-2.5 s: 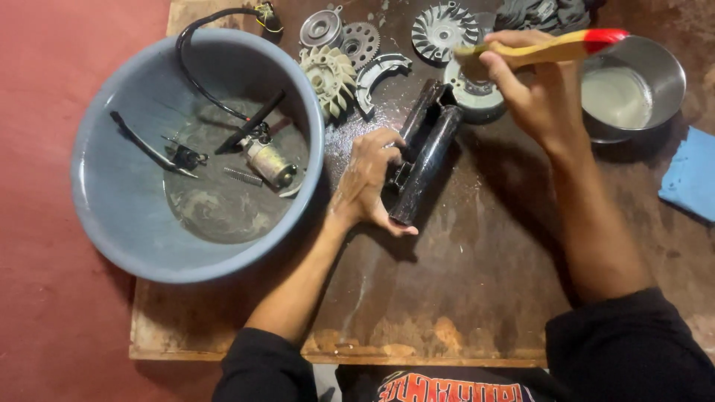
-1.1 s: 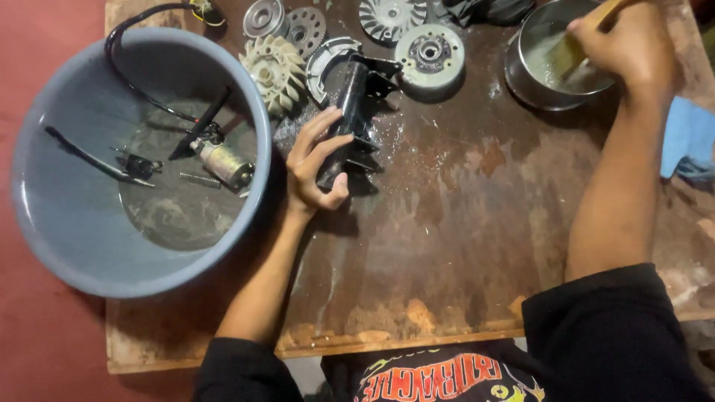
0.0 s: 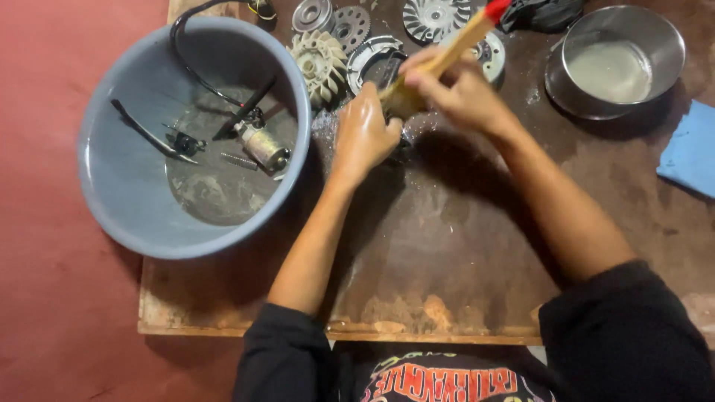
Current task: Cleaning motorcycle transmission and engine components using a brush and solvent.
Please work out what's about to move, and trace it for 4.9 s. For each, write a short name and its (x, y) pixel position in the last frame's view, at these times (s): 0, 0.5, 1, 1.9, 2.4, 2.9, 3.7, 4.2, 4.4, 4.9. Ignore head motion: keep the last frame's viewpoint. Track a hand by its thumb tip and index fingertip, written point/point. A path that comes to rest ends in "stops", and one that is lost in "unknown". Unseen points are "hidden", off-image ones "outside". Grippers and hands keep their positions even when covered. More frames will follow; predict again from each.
yellow paintbrush with red tip: (438, 63) (421, 42) (424, 53) (444, 95) (460, 94) (469, 88) (455, 38) (448, 49) outside (663, 28)
black metal engine mount bracket: (385, 115) (396, 110) (394, 104) (388, 116) (396, 115) (400, 114) (393, 109) (393, 112) (390, 109) (388, 106)
left hand: (394, 118)/(375, 100) (403, 120)/(385, 87) (404, 109)/(394, 104) (390, 88)/(377, 86) (400, 88)/(378, 100) (408, 99)/(379, 100) (394, 98)/(376, 90) (395, 97)/(370, 90) (393, 93)/(370, 90) (393, 90)/(371, 76)
right hand: (410, 81)/(405, 74) (395, 51)/(391, 49) (399, 43)/(408, 45) (410, 99)/(409, 102) (433, 104)/(436, 108) (441, 96)/(438, 85) (418, 48)/(421, 38) (427, 60)/(425, 46) (542, 26)/(542, 27) (635, 56)/(652, 44)

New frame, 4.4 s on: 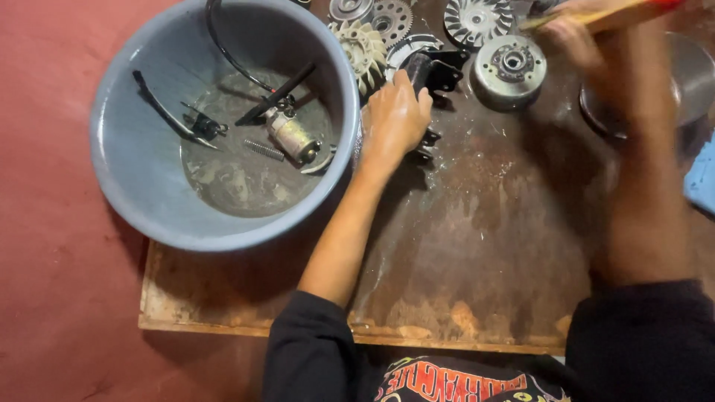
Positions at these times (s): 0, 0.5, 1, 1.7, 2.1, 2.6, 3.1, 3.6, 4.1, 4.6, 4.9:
yellow paintbrush with red tip: (592, 16) (674, 57) (663, 61) (482, 76) (474, 74) (484, 78) (493, 79) (529, 62) (494, 40) (577, 14) (680, 60)
right hand: (572, 42)/(569, 43) (647, 81)/(661, 71) (632, 84)/(644, 85) (442, 95)/(445, 90) (433, 92)/(441, 77) (456, 79)/(446, 78) (457, 83)/(447, 86) (492, 61)/(484, 66) (462, 51)/(460, 48) (597, 1)/(593, 16) (663, 66)/(679, 66)

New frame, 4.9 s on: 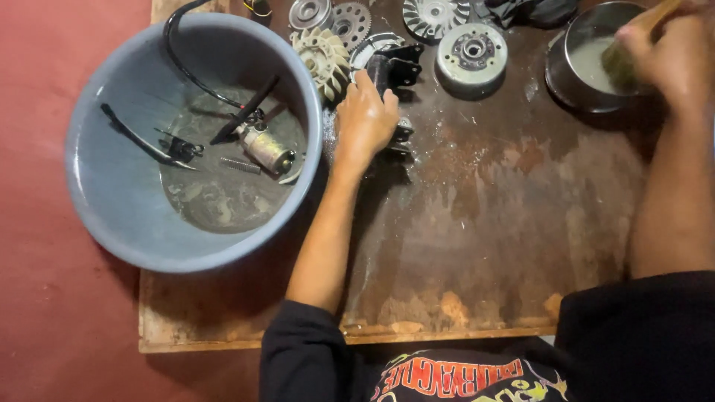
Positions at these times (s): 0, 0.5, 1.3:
yellow paintbrush with red tip: (646, 27) outside (531, 3)
black metal engine mount bracket: (384, 100) (385, 102) (420, 99)
left hand: (391, 92)/(364, 82) (390, 92)/(366, 90) (423, 86)/(407, 84)
right hand: (629, 35)/(646, 32) (671, 25)/(676, 23) (517, 6)/(513, 19)

